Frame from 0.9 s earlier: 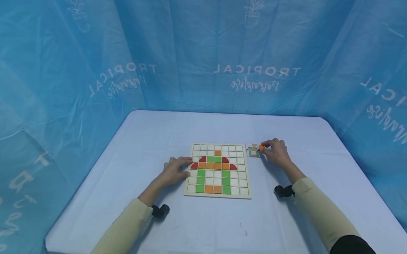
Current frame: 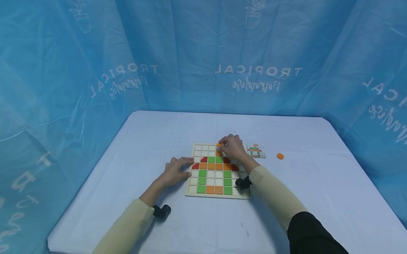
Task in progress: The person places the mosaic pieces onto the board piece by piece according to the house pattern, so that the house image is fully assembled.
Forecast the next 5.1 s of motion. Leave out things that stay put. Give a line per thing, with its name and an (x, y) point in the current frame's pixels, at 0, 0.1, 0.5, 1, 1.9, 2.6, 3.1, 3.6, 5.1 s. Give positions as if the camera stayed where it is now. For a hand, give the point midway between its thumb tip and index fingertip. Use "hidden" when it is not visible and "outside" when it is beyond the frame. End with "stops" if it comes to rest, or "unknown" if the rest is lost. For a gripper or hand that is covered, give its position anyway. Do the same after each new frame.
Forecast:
orange round mosaic piece: (280, 156) (280, 156) (280, 156) (280, 156) hidden (280, 156) (281, 156) (273, 152) (226, 147)
right hand: (214, 145) (213, 145) (214, 146) (214, 146) (259, 148) (275, 156) (275, 156) (268, 153) (221, 147)

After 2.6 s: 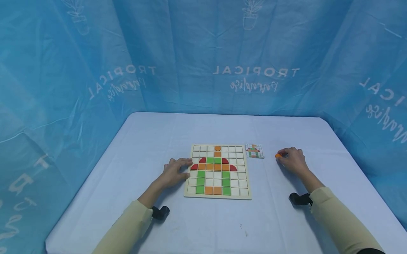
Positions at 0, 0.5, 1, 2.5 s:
orange round mosaic piece: (279, 156) (279, 156) (271, 152) (224, 148)
right hand: (273, 156) (274, 156) (267, 153) (219, 147)

